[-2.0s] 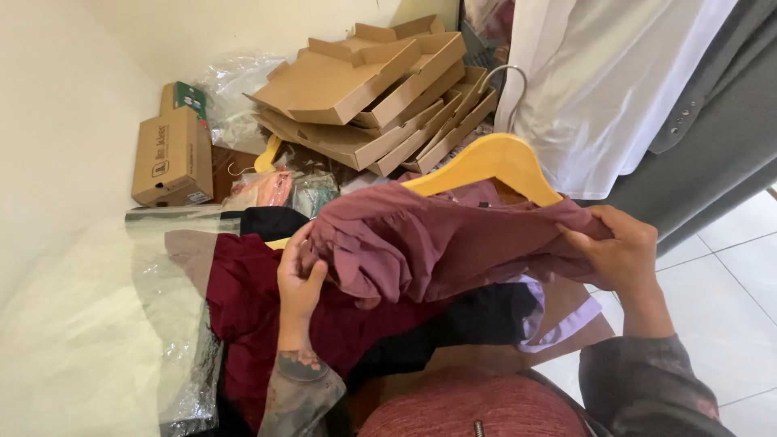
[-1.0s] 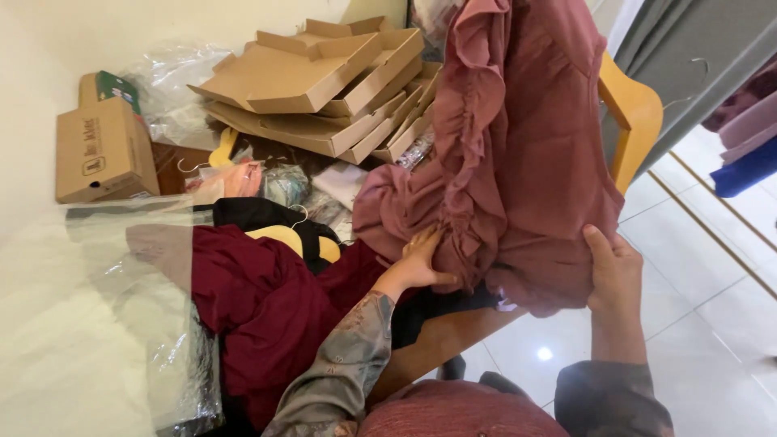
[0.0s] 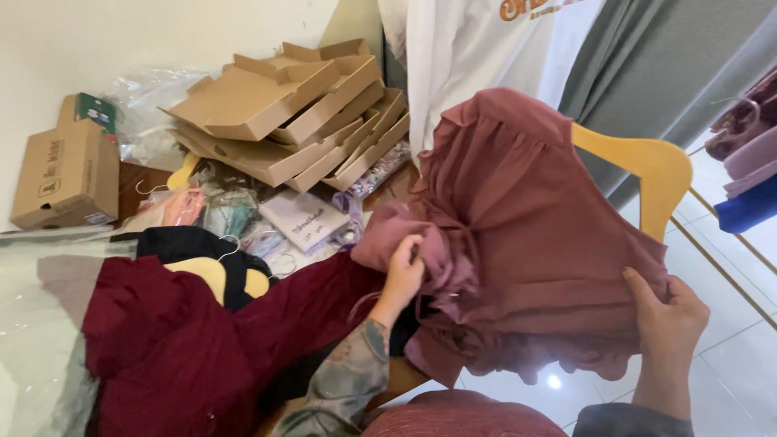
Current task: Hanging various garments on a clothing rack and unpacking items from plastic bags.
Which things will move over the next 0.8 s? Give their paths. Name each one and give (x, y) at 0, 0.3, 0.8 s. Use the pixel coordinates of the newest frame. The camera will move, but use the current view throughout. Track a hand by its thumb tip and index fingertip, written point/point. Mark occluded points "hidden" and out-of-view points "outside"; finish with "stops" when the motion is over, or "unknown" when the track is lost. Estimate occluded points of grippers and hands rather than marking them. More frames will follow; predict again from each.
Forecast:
mauve ruffled dress on wooden hanger: (528, 243) (671, 241) outside
left hand: (425, 256)/(427, 243) (590, 252)/(592, 242) (700, 213)/(707, 209)
right hand: (629, 272)/(641, 289) outside outside

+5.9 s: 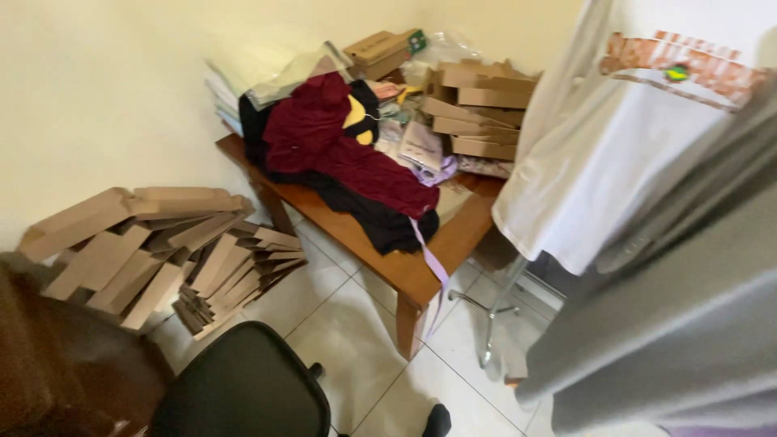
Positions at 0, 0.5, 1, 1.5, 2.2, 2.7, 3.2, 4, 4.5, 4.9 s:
maroon dress on wooden hanger: (334, 140) (334, 140) (334, 140) (334, 140) (320, 140) (319, 137) (371, 173) (389, 182) (361, 147) (390, 158)
plain black dress on wooden hanger: (370, 218) (370, 218) (370, 218) (370, 218) (370, 218) (370, 218) (370, 218) (320, 152) (329, 134) (346, 177)

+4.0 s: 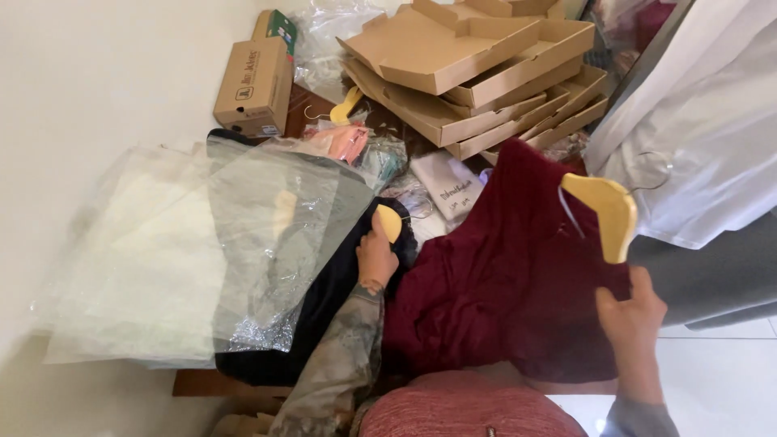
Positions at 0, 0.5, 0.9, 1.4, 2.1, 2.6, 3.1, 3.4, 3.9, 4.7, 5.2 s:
maroon dress on wooden hanger: (522, 285) (456, 270) (502, 256) (474, 135) (489, 155) (502, 252) (518, 265) (513, 283) (517, 280) (569, 284) (608, 287)
plain black dress on wooden hanger: (346, 285) (385, 279) (434, 304) (438, 263) (451, 267) (432, 292) (433, 286) (466, 310) (461, 356) (681, 301) outside
black beaded-neck dress on wooden hanger: (255, 362) (255, 362) (255, 362) (325, 235) (346, 253) (348, 266) (326, 218) (362, 281) (385, 282) (589, 312) outside
left hand: (385, 250)/(372, 211) (387, 225)/(357, 192) (437, 241)/(420, 207) (309, 234)/(297, 214) (285, 228)/(276, 211) (278, 215)/(269, 198) (357, 217)/(346, 221) (437, 251)/(433, 252) (466, 287)/(464, 265) (496, 304)/(479, 286) outside
right hand: (603, 286)/(622, 267) (487, 268)/(501, 248) (455, 292)/(475, 256) (489, 269)/(515, 234) (506, 285)/(534, 251) (466, 298)/(485, 255) (460, 284)/(478, 244) (452, 283)/(475, 248) (450, 321)/(495, 287) (721, 374)/(737, 323) outside

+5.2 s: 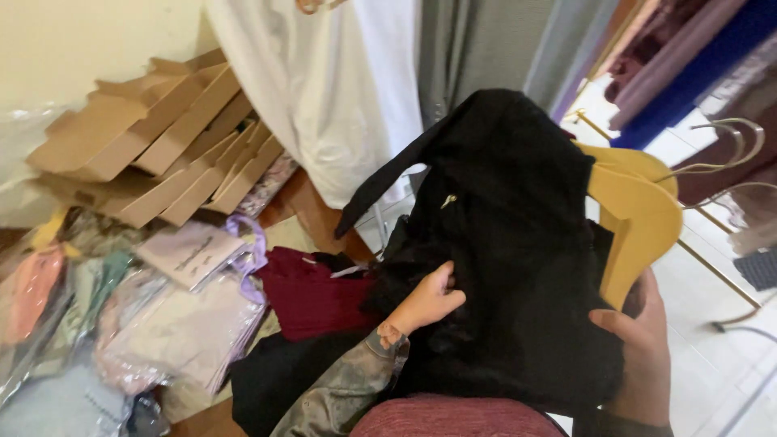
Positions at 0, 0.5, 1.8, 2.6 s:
maroon dress on wooden hanger: (310, 291) (649, 122) outside outside
plain black dress on wooden hanger: (600, 255) (611, 321) outside outside
black beaded-neck dress on wooden hanger: (498, 267) (555, 266) outside outside
left hand: (462, 293)/(463, 264) (630, 254)/(630, 215) outside outside
right hand: (599, 315)/(616, 248) (626, 280)/(684, 241) outside outside

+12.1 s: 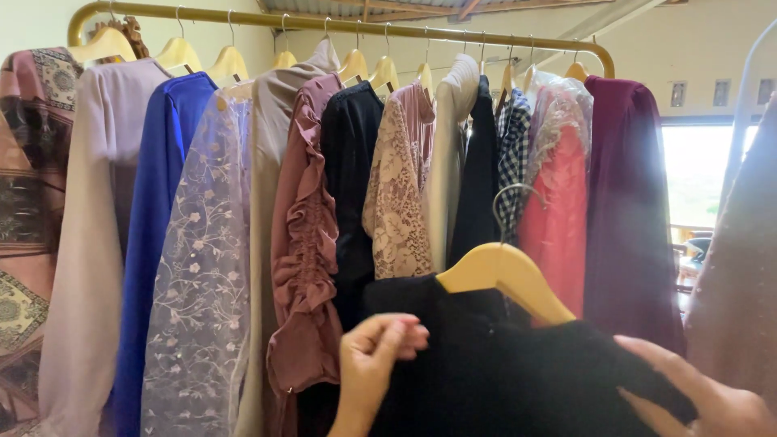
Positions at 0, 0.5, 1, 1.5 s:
plain black dress on wooden hanger: (510, 376) (571, 357) (533, 406) outside
left hand: (401, 327)/(413, 322) (418, 316)/(416, 298) (408, 396)/(475, 344) (205, 404)/(237, 363)
right hand: (622, 387)/(621, 339) (695, 340)/(711, 275) (574, 345)/(558, 310) (361, 426)/(349, 372)

